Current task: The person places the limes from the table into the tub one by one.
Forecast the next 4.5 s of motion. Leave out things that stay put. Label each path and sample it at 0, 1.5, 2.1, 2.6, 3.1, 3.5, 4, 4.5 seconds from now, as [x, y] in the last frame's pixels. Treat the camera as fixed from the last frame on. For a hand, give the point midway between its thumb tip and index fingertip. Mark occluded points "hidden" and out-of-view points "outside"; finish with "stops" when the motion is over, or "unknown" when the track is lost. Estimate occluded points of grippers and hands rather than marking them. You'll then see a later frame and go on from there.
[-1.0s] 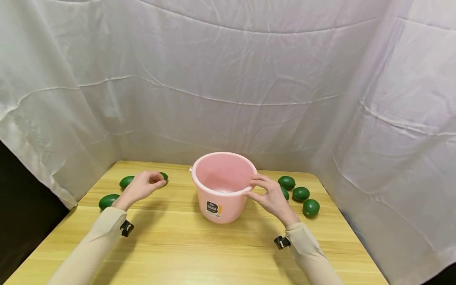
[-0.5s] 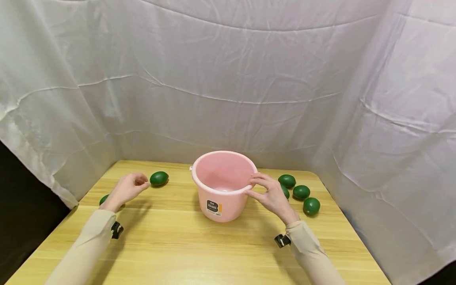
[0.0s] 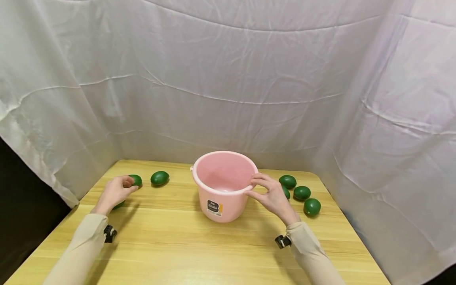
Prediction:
green lime: [117, 204] [116, 202] [124, 200] [128, 193] [130, 182] [138, 176] [149, 168] hidden
left hand: [139, 184] [123, 196] [134, 196] [137, 190] [141, 179] [148, 174] [160, 164] unknown

